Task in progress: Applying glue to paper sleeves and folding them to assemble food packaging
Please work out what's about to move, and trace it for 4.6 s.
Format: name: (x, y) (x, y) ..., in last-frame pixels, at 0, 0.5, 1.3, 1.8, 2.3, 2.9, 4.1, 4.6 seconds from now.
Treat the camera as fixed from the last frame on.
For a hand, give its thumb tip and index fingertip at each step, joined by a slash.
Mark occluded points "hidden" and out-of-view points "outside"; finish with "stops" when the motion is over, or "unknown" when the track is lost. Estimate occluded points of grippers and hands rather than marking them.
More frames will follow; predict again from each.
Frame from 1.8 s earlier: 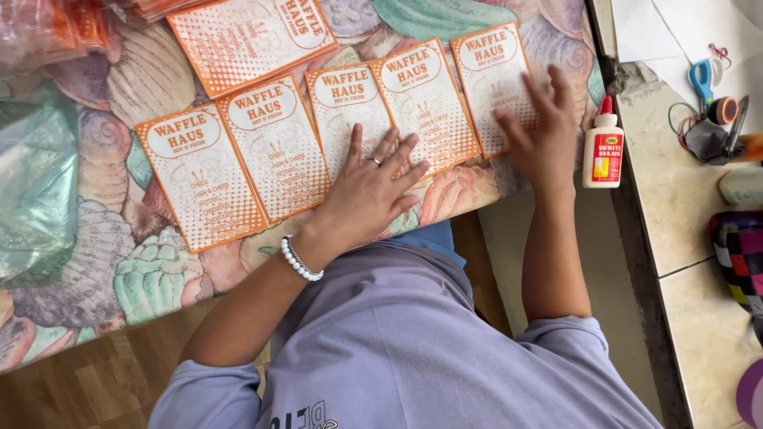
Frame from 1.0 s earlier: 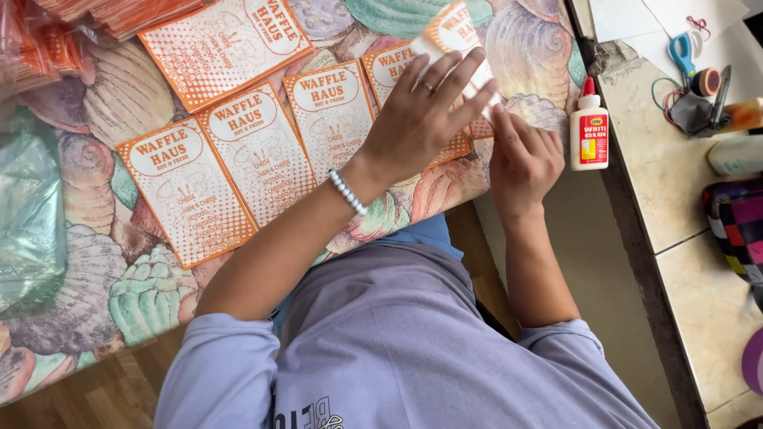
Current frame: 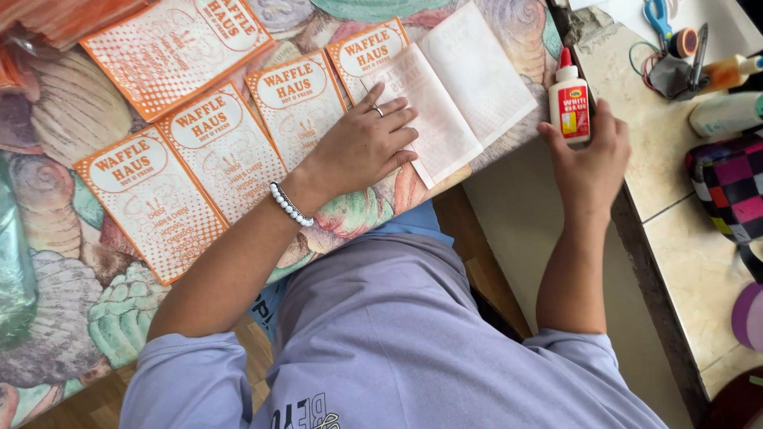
white glue bottle with red tip: (570, 107) (749, 143) (506, 163) (498, 162) (506, 155) (480, 177) (518, 148) (632, 148)
left hand: (415, 159)/(407, 142) (416, 163)/(414, 147) (421, 170)/(444, 147) (419, 172)/(443, 150) (416, 172)/(443, 150) (416, 174)/(444, 150) (416, 172)/(443, 150) (451, 155)/(454, 134)
right hand: (541, 128)/(601, 103) (727, 147)/(715, 141) (483, 159)/(496, 168) (481, 161)/(502, 173) (488, 153)/(499, 161) (467, 175)/(500, 183) (508, 141)/(526, 157) (639, 139)/(638, 142)

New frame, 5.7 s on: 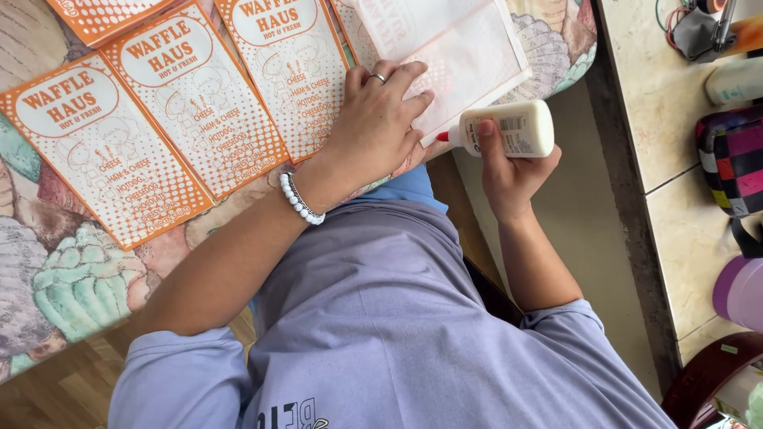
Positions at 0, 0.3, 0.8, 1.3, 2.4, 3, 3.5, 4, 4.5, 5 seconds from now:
orange and white Waffle Haus paper sleeve: (435, 45) (436, 44) (438, 43) (436, 45) (439, 44) (443, 46) (448, 47) (469, 60) (486, 82) (527, 120)
white glue bottle with red tip: (504, 131) (506, 130) (514, 126) (508, 127) (553, 101) (622, 65) (706, 105) (668, 100) (676, 104) (676, 104)
left hand: (413, 131)/(428, 98) (420, 130)/(424, 101) (418, 132)/(427, 102) (418, 134)/(427, 100) (417, 131)/(429, 100) (420, 131)/(430, 98) (424, 47)/outside (419, 38)/outside (496, 76)/(512, 8) (545, 89)/(542, 71)
right hand: (486, 123)/(493, 136) (487, 125)/(497, 138) (493, 121)/(515, 135) (492, 126)/(533, 139) (541, 92)/(558, 107) (623, 46)/(616, 61) (696, 90)/(719, 100) (677, 88)/(722, 102) (593, 117)/(598, 105) (557, 105)/(669, 25)

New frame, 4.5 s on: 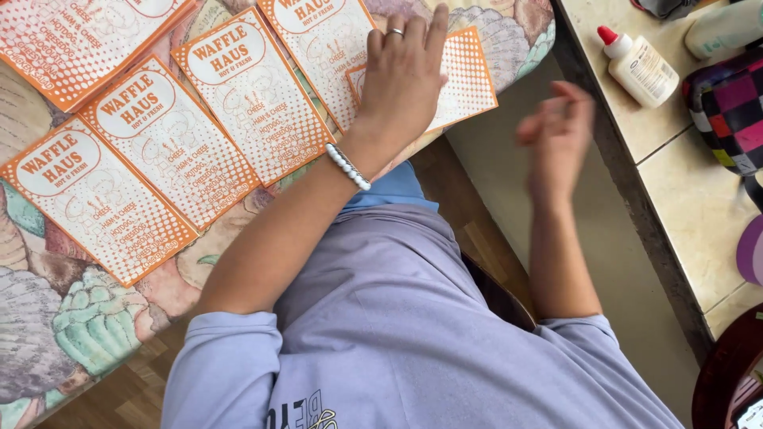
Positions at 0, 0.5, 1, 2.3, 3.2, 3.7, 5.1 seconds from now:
orange and white Waffle Haus paper sleeve: (435, 83) (451, 126) (303, 206) (253, 180) (293, 174) (343, 171) (448, 24)
left hand: (446, 76)/(443, 9) (462, 89)/(455, 72) (330, 137)/(314, 113) (265, 132)/(263, 124) (281, 138)/(272, 133) (379, 205)/(368, 150) (382, 97)/(377, 72)
right hand: (549, 100)/(555, 87) (490, 99)/(578, 5) (431, 109)/(536, 11) (421, 77)/outside (422, 63)/(443, 26) (375, 176)/(361, 134) (421, 89)/(432, 48)

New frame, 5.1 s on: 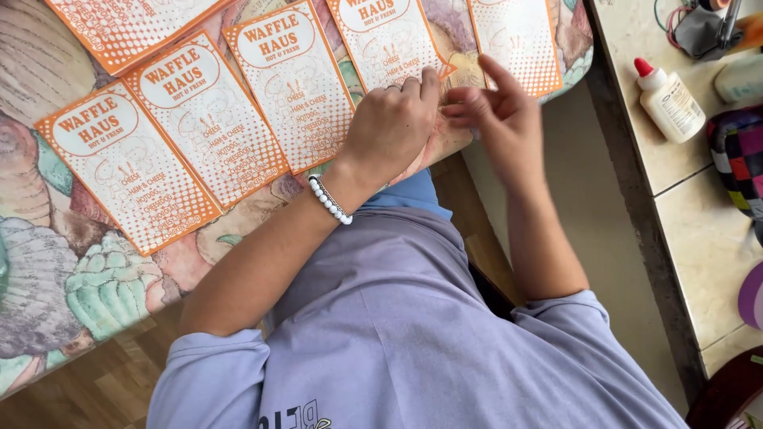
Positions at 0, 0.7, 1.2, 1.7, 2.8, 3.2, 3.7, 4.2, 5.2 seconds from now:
orange and white Waffle Haus paper sleeve: (391, 42) (451, 81) (466, 59) (473, 49) (478, 43) (472, 45) (458, 44) (468, 48) (472, 54)
white glue bottle with red tip: (670, 105) (670, 105) (670, 105) (667, 89) (537, 123) (487, 136) (502, 133) (561, 106) (507, 126)
left hand: (426, 97)/(426, 72) (448, 133)/(437, 133) (434, 86)/(480, 58) (419, 119)/(431, 85) (423, 136)/(486, 64) (421, 141)/(457, 95) (416, 141)/(457, 96) (416, 145)/(476, 78) (415, 148)/(472, 70)
right hand: (467, 94)/(481, 57) (480, 103)/(491, 74) (529, 71)/(545, 20) (628, 151)/(680, 90) unknown

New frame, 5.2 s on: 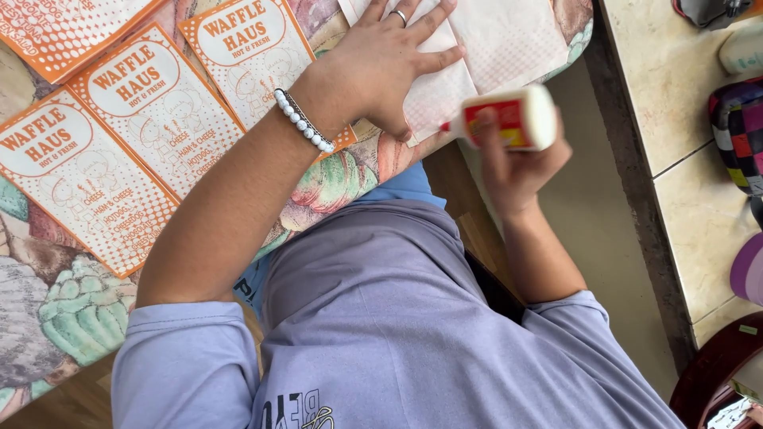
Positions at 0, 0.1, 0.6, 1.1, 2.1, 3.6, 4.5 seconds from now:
orange and white Waffle Haus paper sleeve: (465, 48) (464, 47) (461, 45) (451, 46) (403, 38) (403, 49) (406, 49)
white glue bottle with red tip: (503, 120) (533, 106) (544, 96) (599, 72) (482, 123) (524, 93) (566, 64)
left hand: (404, 142)/(462, 53) (403, 143)/(463, 52) (403, 143)/(461, 52) (433, 120)/(450, 26) (392, 118)/(399, 70) (382, 140)/(397, 71) (379, 141)/(397, 71)
right hand: (485, 113)/(508, 123) (515, 97)/(535, 112) (528, 86)/(547, 96) (612, 55)/(588, 83) (465, 118)/(479, 124) (506, 84)/(525, 94) (558, 47)/(574, 60)

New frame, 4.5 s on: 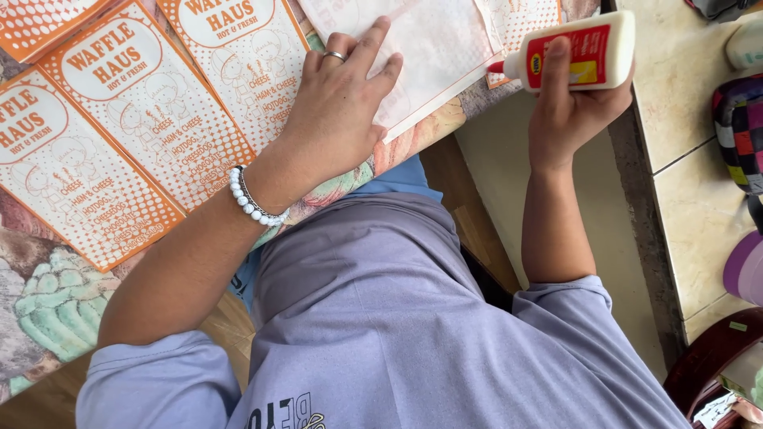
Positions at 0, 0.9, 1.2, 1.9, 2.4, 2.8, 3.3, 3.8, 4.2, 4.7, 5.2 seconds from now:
orange and white Waffle Haus paper sleeve: (405, 36) (382, 25) (398, 30) (442, 45) (430, 120) (402, 148) (369, 175) (327, 138) (339, 161) (346, 138) (347, 148)
white glue bottle with red tip: (572, 56) (698, 98) (687, 94) stops
left hand: (375, 132)/(396, 59) outside unknown
right hand: (566, 37)/(581, 52) (708, 94)/(736, 96) (711, 90)/(754, 100) (704, 81)/outside (468, 80)/outside (480, 90)/(600, 17) (457, 113)/(501, 39) (407, 144)/(435, 32) (378, 134)/(377, 14) (443, 72)/outside (450, 93)/(525, 1)

